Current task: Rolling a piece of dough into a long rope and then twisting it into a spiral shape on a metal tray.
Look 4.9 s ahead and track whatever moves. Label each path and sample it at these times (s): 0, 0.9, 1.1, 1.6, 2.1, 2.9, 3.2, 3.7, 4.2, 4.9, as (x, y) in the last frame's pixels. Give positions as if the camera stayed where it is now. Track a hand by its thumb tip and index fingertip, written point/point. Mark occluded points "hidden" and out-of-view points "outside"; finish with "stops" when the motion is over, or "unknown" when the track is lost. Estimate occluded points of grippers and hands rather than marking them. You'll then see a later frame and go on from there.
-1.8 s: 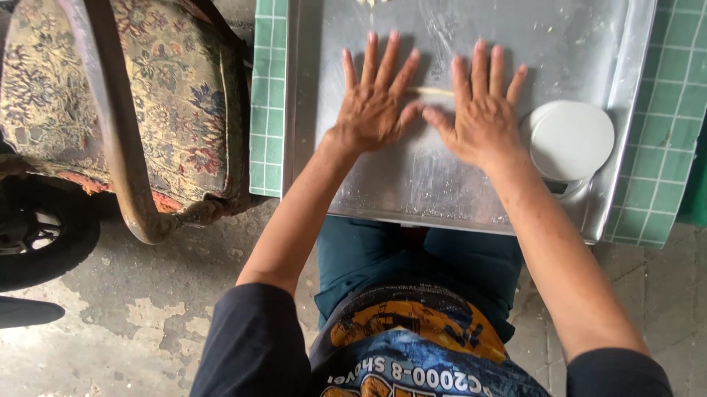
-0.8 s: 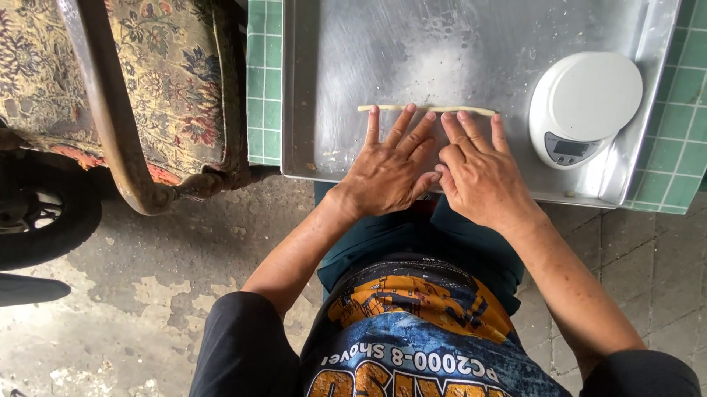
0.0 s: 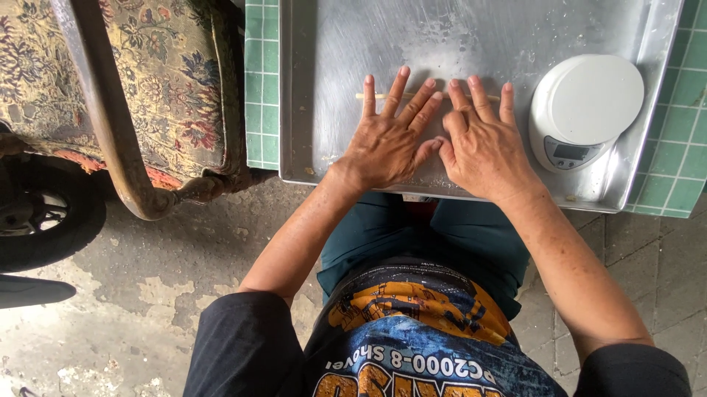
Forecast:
long dough rope: (431, 96) (439, 66) (440, 65) (432, 67) (432, 59) (437, 50) (436, 50) (431, 31) (430, 26) (430, 5)
left hand: (442, 145)/(441, 92) (409, 81)/(394, 25) (398, 128)/(384, 77) (415, 128)/(407, 78) (466, 138)/(471, 84) (491, 97)/(502, 40) (486, 102)/(504, 48) (492, 68)/(494, 10) (494, 60)/(498, 1) (496, 25)/outside
right hand: (440, 141)/(453, 129) (473, 94)/(503, 32) (460, 124)/(471, 75) (416, 129)/(411, 84) (485, 110)/(486, 85) (514, 93)/(515, 92) (505, 97)/(501, 88) (512, 64)/(506, 56) (509, 64)/(505, 50) (513, 36)/(507, 28)

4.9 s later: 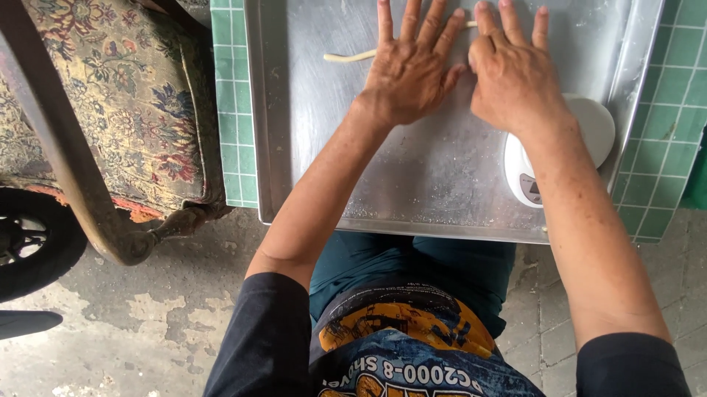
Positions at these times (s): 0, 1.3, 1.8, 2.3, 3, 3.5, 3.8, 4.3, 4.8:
long dough rope: (402, 44) (396, 106) (401, 116) (399, 115) (406, 141) (404, 110) (404, 145) (405, 120) (406, 142)
left hand: (468, 67)/(464, 11) (337, 135)/(331, 99) (327, 120)/(329, 117) (389, 166)/(370, 114) (379, 198)/(366, 145) (402, 126)/(396, 73) (394, 202)/(391, 143) (419, 151)/(414, 91) (403, 198)/(399, 132)
right hand: (487, 75)/(481, 65) (462, 99)/(457, 74) (465, 118)/(459, 115) (404, 167)/(416, 112) (412, 203)/(437, 144) (403, 136)/(425, 78) (400, 206)/(418, 146) (406, 149)/(419, 94) (399, 193)/(421, 132)

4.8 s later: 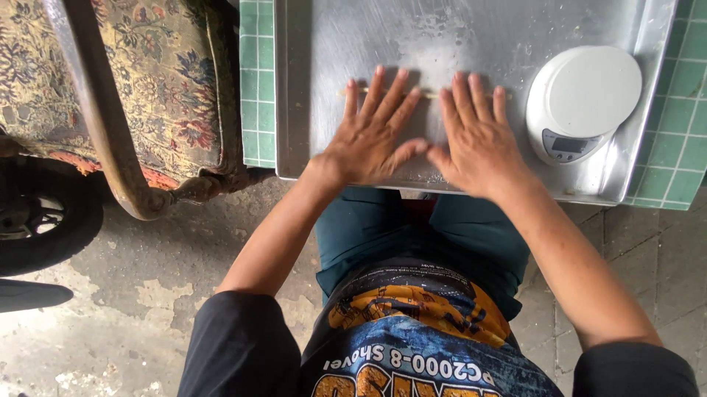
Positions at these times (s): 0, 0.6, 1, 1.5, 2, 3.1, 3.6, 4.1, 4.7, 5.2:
long dough rope: (428, 94) (425, 99) (423, 102) (423, 92) (419, 102) (413, 96) (412, 96) (411, 76) (411, 65) (426, 96)
left hand: (423, 150)/(420, 86) (409, 155)/(409, 92) (403, 162)/(404, 100) (396, 132)/(387, 71) (343, 165)/(331, 108) (358, 133)/(340, 76) (341, 101)/(334, 73) (340, 110)/(336, 84) (372, 77)/(401, 54) (415, 86)/(458, 88)
right hand: (419, 145)/(443, 86) (422, 151)/(449, 92) (431, 159)/(452, 98) (439, 133)/(464, 68) (491, 171)/(501, 145) (465, 163)/(485, 143) (426, 109)/(431, 87) (410, 84)/(414, 62) (412, 73)/(426, 47) (422, 89)/(440, 87)

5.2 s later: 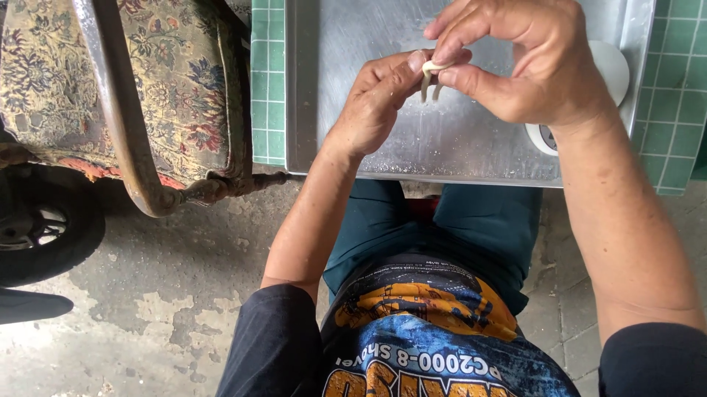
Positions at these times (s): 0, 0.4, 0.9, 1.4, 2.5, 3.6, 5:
long dough rope: (433, 67) (439, 69) (443, 67) (452, 67) (453, 68) (446, 68) (460, 68)
left hand: (422, 60)/(460, 65) (424, 64)/(459, 62) (439, 84)/(447, 75) (443, 87)/(446, 78) (442, 98)/(439, 87) (445, 100)/(441, 90) (448, 109)/(430, 103)
right hand: (428, 64)/(445, 61) (435, 58)/(447, 51) (447, 51)/(452, 43) (456, 37)/(463, 31) (459, 31)/(469, 26) (458, 34)/(466, 26) (479, 26)/(488, 21)

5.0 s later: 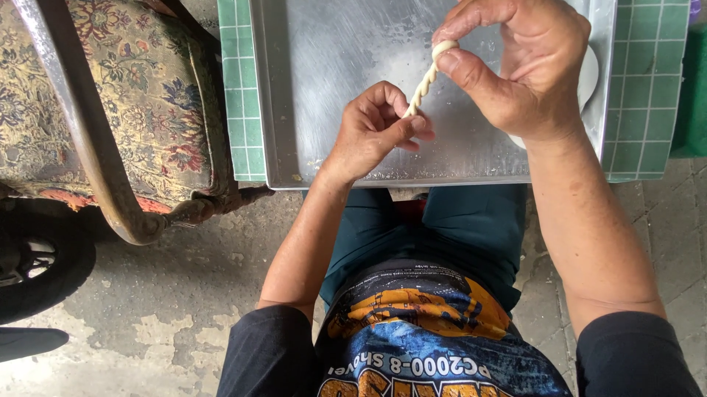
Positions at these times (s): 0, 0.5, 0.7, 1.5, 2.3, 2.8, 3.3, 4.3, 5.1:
long dough rope: (425, 84) (432, 81) (432, 82) (437, 74) (407, 89) (404, 88) (404, 85) outside outside
left hand: (421, 121)/(403, 117) (417, 121)/(411, 116) (420, 123)/(422, 105) (405, 116)/(403, 113) (362, 95)/(366, 97) (361, 92)/(362, 99) (360, 88)/(352, 106) unknown
right hand: (438, 44)/(448, 38) (447, 41)/(454, 32) (445, 42)/(453, 33) (464, 27)/(471, 22) (454, 86)/(456, 80) (443, 88)/(442, 84) (446, 86)/(448, 90) outside (465, 148)/(471, 139)

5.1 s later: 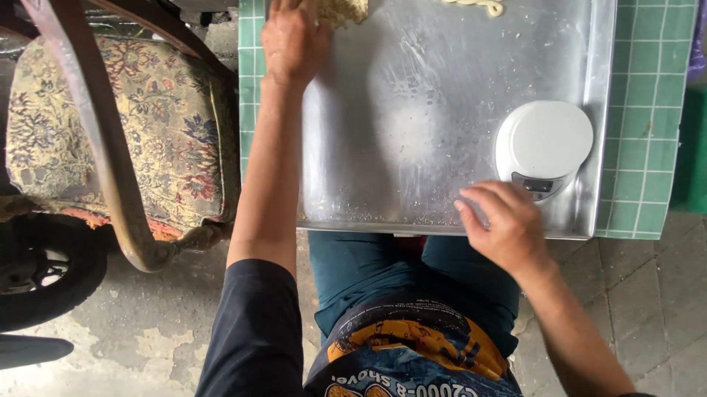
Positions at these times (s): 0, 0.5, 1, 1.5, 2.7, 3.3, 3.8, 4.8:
small dough piece: hidden hidden hidden (327, 29) (381, 99) (560, 138) (563, 142) (407, 89)
left hand: (322, 25)/(312, 3) (332, 38)/(346, 1) (329, 33)/(336, 25) (321, 42)/(317, 38) (365, 91)/(384, 95) (555, 137)/(558, 135) (462, 118)/(465, 116) (411, 87)/(418, 107)
right hand: (458, 200)/(464, 191) (454, 198)/(457, 197) (456, 196)/(454, 192) (459, 199)/(456, 197) (460, 201)/(458, 198) (456, 205)/(463, 198) (461, 204)/(464, 202) (416, 102)/(413, 83)

